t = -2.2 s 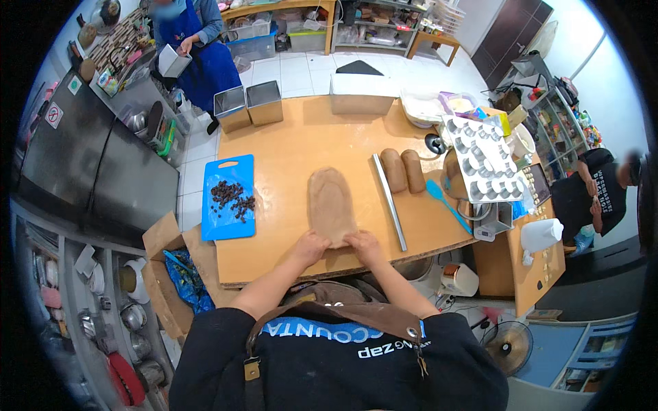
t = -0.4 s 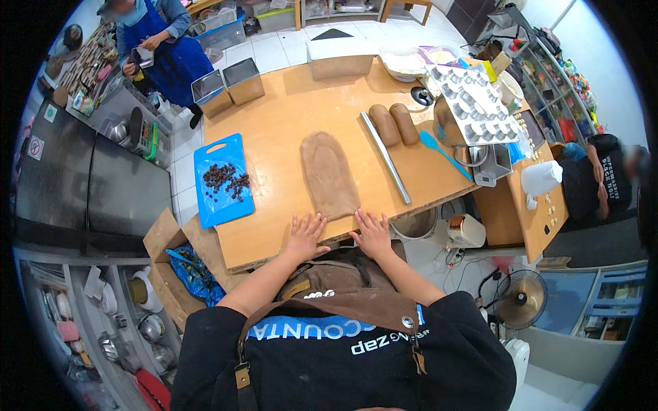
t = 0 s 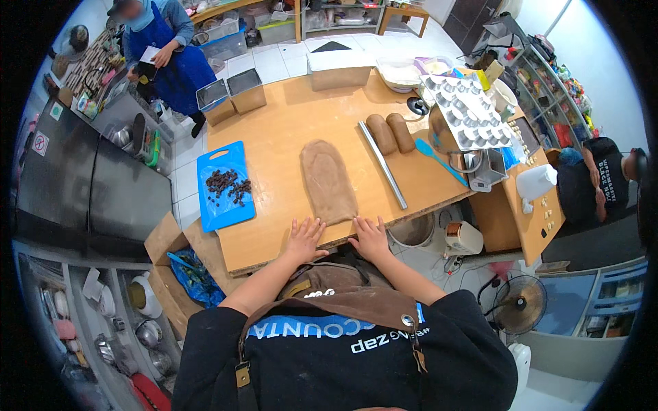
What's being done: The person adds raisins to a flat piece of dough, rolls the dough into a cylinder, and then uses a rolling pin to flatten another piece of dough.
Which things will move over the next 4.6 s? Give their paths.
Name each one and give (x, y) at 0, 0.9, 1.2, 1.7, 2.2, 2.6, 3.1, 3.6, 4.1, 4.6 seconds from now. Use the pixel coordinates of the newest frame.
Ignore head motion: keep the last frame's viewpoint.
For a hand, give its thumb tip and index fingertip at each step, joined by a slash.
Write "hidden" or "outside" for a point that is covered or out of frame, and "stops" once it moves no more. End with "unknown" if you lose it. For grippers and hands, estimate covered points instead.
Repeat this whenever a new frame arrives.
left hand: (328, 254)/(323, 223) (338, 255)/(332, 225) (336, 257)/(332, 226) (337, 266)/(330, 231) (331, 258)/(321, 226) (330, 263)/(324, 229) (331, 259)/(323, 229) (337, 254)/(331, 224) (334, 252)/(327, 221) (325, 257)/(319, 226)
right hand: (352, 239)/(357, 218) (339, 243)/(344, 226) (336, 242)/(339, 226) (335, 245)/(334, 227) (330, 249)/(332, 227) (330, 252)/(331, 229) (332, 251)/(337, 227) (342, 243)/(349, 221) (349, 241)/(354, 219) (353, 237)/(356, 218)

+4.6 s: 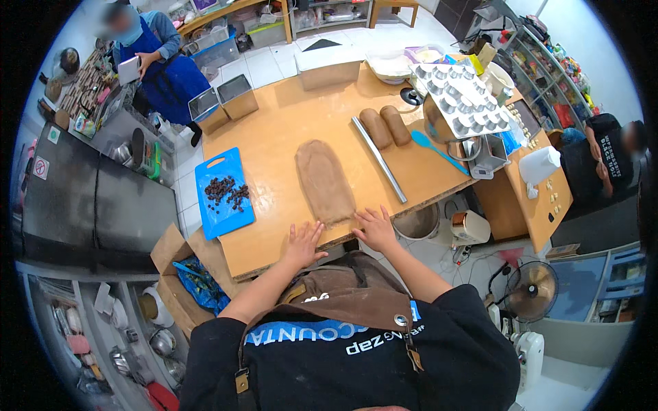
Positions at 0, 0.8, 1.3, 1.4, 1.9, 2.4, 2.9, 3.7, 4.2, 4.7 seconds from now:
left hand: (328, 255)/(320, 224) (328, 256)/(319, 226) (331, 257)/(323, 228) (331, 256)/(323, 227) (332, 238)/(322, 208) (312, 175)/(294, 159) (311, 155)/(302, 161) (304, 142)/(290, 133) (310, 157)/(303, 140) (312, 168)/(297, 152)
right hand: (354, 233)/(356, 214) (347, 237)/(352, 217) (353, 233)/(356, 212) (352, 231)/(356, 209) (345, 219)/(350, 201) (331, 165)/(332, 153) (316, 151)/(320, 149) (312, 137)/(316, 126) unknown

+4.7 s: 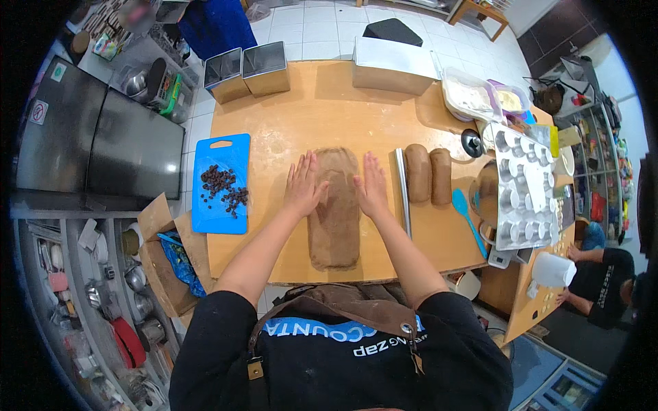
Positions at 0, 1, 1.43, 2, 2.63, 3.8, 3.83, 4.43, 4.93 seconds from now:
handful of dark raisins: hidden hidden hidden hidden (214, 185) (254, 199) (264, 204) (334, 214) (343, 182)
left hand: (329, 190)/(319, 163) (318, 272)/(316, 244) (320, 277)/(315, 251) (259, 244)/(245, 222) (240, 173)/(227, 152) (263, 151)/(268, 160) (272, 155)/(278, 162) (338, 173)/(340, 183) (342, 151)/(342, 149)
right hand: (346, 184)/(358, 161) (349, 270)/(359, 247) (358, 274)/(361, 255) (356, 275)/(362, 257) (369, 294)/(385, 283) (376, 290)/(388, 282) (376, 289)/(389, 281) (398, 299)/(410, 292) (407, 298)/(418, 292)

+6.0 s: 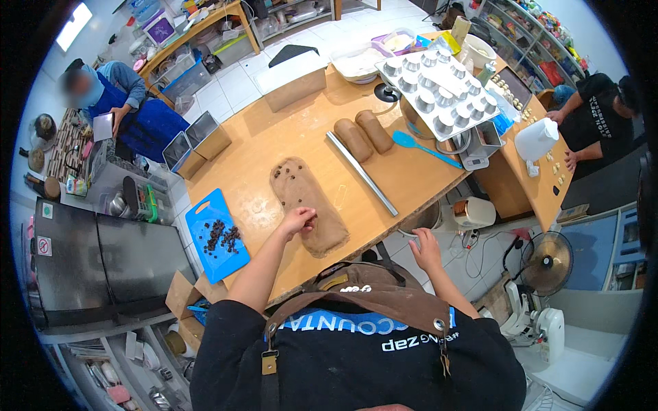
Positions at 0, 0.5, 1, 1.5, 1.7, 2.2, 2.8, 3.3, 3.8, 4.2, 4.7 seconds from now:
handful of dark raisins: (308, 221) (302, 213) (285, 182) (306, 203) stops
left hand: (314, 211)/(315, 213) (306, 217)/(306, 211) (291, 174)/(292, 176) (298, 163)/(302, 167) (300, 179)/(289, 167) unknown
right hand: (411, 243)/(415, 232) (412, 247)/(417, 236) (414, 245)/(419, 235) (417, 248)/(422, 238) (417, 247)/(422, 237) (423, 249)/(428, 239) (421, 246)/(425, 236) (424, 250)/(430, 239) (428, 252)/(433, 242) (424, 249)/(428, 238) (410, 245)/(415, 235)

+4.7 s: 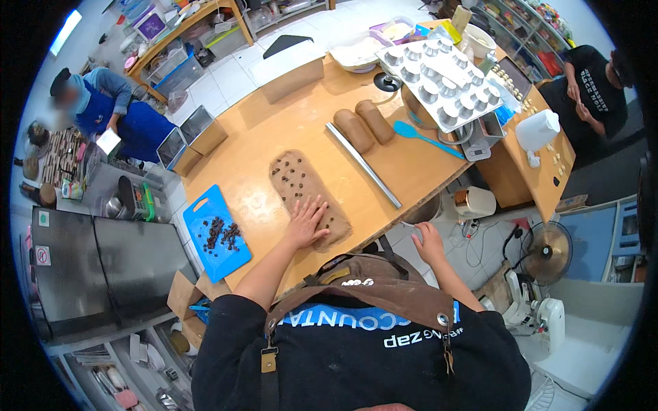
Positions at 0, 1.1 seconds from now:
left hand: (329, 231)/(324, 202) (221, 239)/(219, 225)
right hand: (413, 237)/(417, 226) (374, 247)/(377, 234)

